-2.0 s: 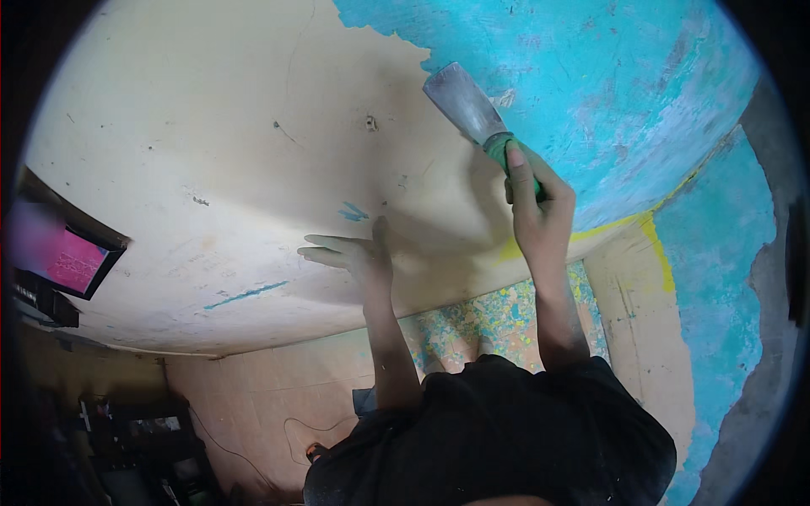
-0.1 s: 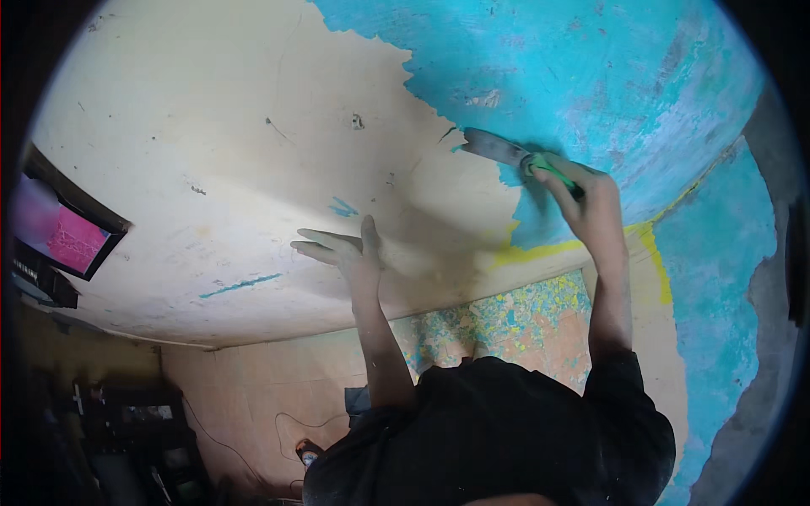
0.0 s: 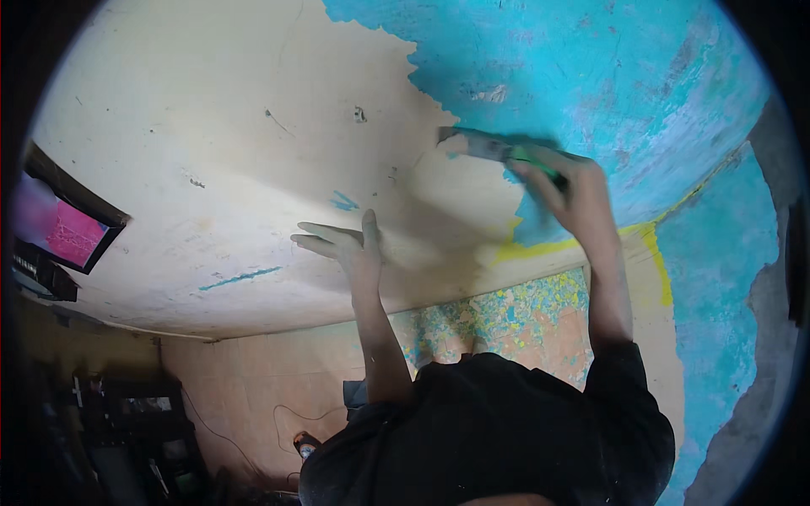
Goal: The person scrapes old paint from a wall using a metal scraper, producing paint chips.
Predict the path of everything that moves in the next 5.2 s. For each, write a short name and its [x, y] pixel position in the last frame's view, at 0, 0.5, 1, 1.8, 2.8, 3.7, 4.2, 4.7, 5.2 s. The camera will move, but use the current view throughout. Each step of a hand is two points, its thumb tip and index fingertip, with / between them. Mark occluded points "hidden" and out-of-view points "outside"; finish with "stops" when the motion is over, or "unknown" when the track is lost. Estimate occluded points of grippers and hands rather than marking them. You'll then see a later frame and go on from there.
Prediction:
metal scraper with green handle: [501, 151] [534, 159] [474, 190] [512, 167] [488, 214] [586, 190] [536, 212] [565, 210] [559, 220]
right hand: [517, 173]/[515, 155] [555, 174]/[554, 154] [506, 198]/[509, 186] [535, 177]/[538, 168] [504, 220]/[507, 207] [597, 200]/[600, 188] [548, 228]/[550, 214] [575, 225]/[579, 211] [565, 233]/[569, 219]

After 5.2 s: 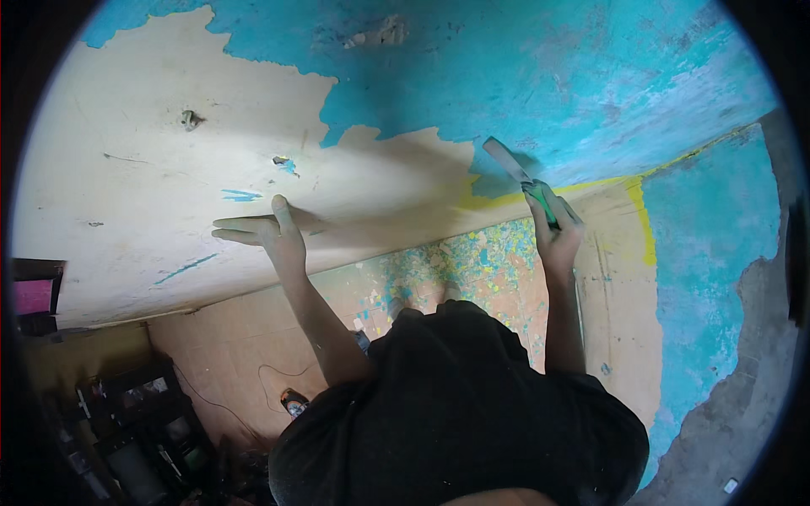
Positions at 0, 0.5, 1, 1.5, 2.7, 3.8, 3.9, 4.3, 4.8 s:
metal scraper with green handle: [524, 181] [516, 182] [518, 180] [508, 175] [512, 170] [505, 159] [514, 156] [519, 152] [509, 148]
right hand: [531, 198]/[537, 182] [525, 198]/[533, 182] [525, 194]/[532, 180] [521, 192]/[528, 176] [524, 188]/[531, 172] [522, 174]/[530, 161] [520, 173]/[528, 159] [531, 170]/[539, 152] [521, 171]/[530, 149]

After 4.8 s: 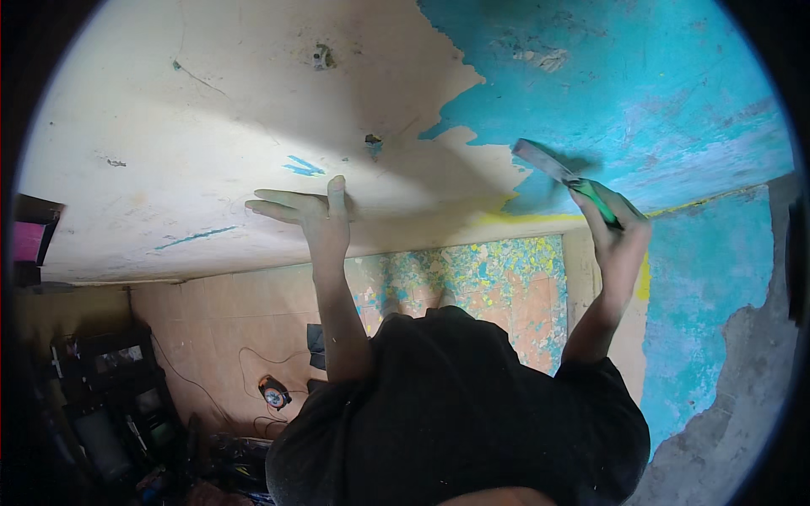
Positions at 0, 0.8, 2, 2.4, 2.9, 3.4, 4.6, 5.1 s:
metal scraper with green handle: [568, 178] [581, 179] [557, 205] [569, 203] [512, 201] [537, 191] [434, 182] [468, 163]
left hand: [346, 182]/[295, 177] [346, 175]/[280, 179] [340, 172]/[296, 175] [335, 173]/[297, 175] [332, 172]/[303, 175] [331, 173]/[310, 173] [332, 176]/[314, 182] unknown
right hand: [576, 200]/[586, 183] [595, 204]/[603, 178] [569, 222]/[570, 205] [582, 222]/[583, 206] [524, 217]/[525, 198] [552, 209]/[555, 191] [454, 201]/[453, 181] [491, 191]/[495, 171]

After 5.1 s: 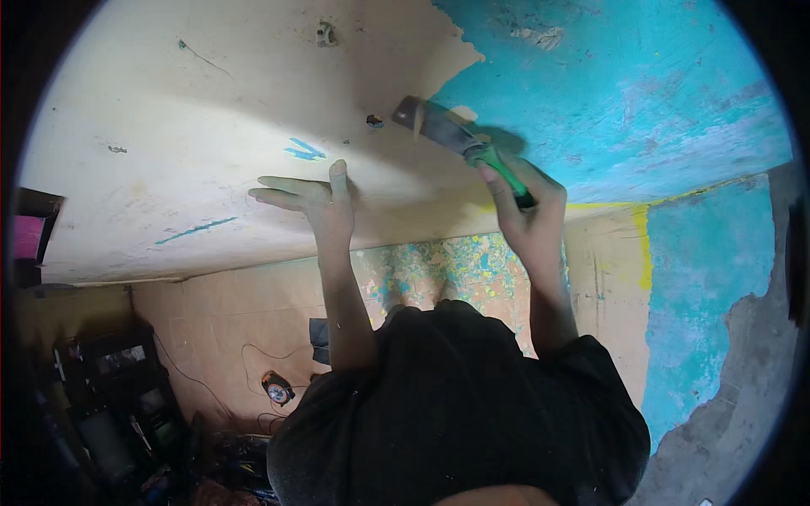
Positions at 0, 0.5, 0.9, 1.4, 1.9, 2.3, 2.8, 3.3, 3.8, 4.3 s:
metal scraper with green handle: [468, 147] [530, 166] [543, 179] [510, 166] [516, 180] [514, 176] [506, 172] [505, 169] [498, 158] [502, 172]
right hand: [492, 174]/[495, 155] [543, 193]/[547, 180] [554, 203]/[555, 191] [521, 195]/[523, 184] [523, 205]/[526, 193] [521, 203]/[522, 192] [515, 200]/[521, 187] [513, 198]/[518, 186] [509, 189]/[510, 178] [508, 197]/[507, 185]

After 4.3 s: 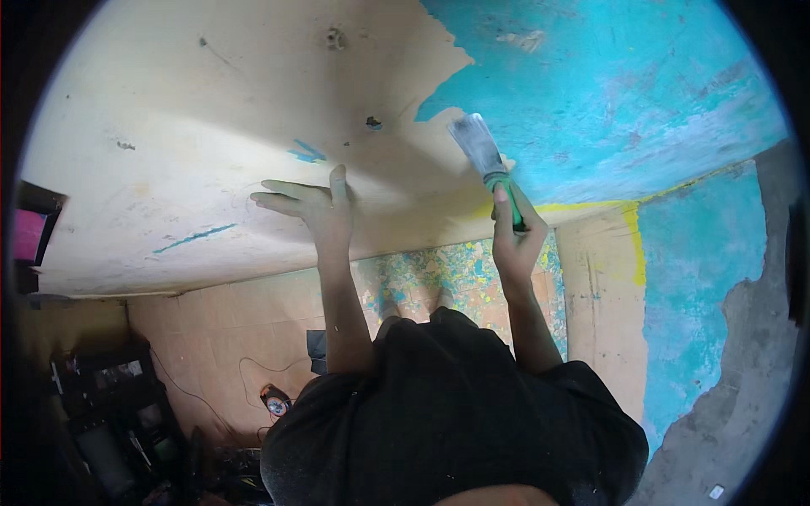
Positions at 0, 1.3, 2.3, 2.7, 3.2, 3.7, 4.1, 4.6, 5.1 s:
metal scraper with green handle: [492, 170] [454, 168] [464, 171] [449, 152] [463, 173] [468, 173] [445, 155] [460, 168] [420, 138]
left hand: [342, 164]/[266, 186] [452, 196]/[436, 172] [478, 189]/[453, 165] [468, 181]/[440, 157] [476, 188]/[449, 166] [476, 179]/[447, 156] [472, 171]/[436, 151] [474, 180]/[441, 160] [454, 160]/[416, 141]
right hand: [499, 193]/[498, 182] [468, 194]/[468, 165] [648, 140]/[661, 131] [648, 139]/[664, 130] [646, 140]/[660, 130] [643, 142]/[658, 134] unknown

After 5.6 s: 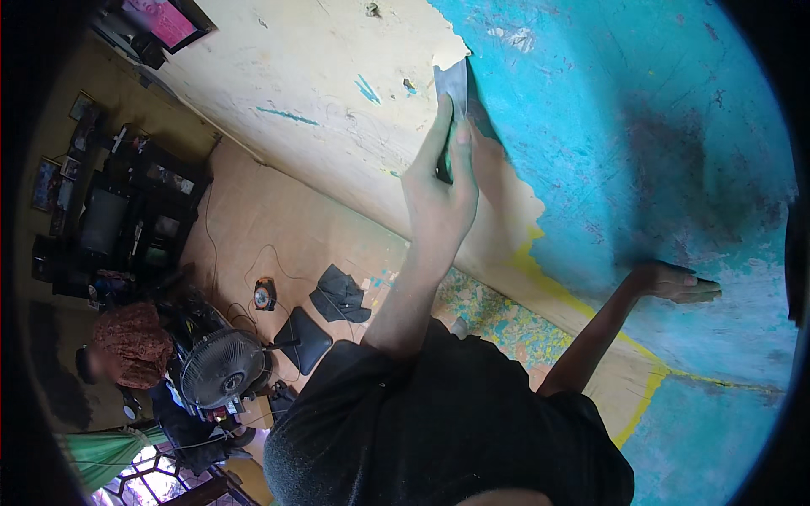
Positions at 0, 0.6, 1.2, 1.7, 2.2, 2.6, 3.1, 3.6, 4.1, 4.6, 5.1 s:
metal scraper with green handle: [452, 118] [449, 105] [446, 106] [430, 80] [451, 123] [439, 118] [471, 152] [445, 122] [513, 179] [558, 244] [559, 256]
left hand: [465, 139]/[450, 114] [451, 115]/[427, 82] [458, 125]/[442, 98] [444, 95]/[422, 67] [465, 146]/[454, 120] [456, 135]/[441, 107] [480, 165]/[463, 134] [469, 149]/[456, 122] [527, 201]/[511, 176] [559, 243]/[549, 226] [538, 240]/[556, 252]
right hand: [695, 281]/[716, 286] [695, 281]/[715, 285] [695, 279]/[715, 283] [693, 276]/[715, 280] [695, 279]/[716, 283] [697, 283]/[715, 286] [696, 281]/[715, 283] [698, 285]/[718, 287] [692, 280]/[714, 285] [676, 274]/[707, 280] [674, 271]/[704, 274]

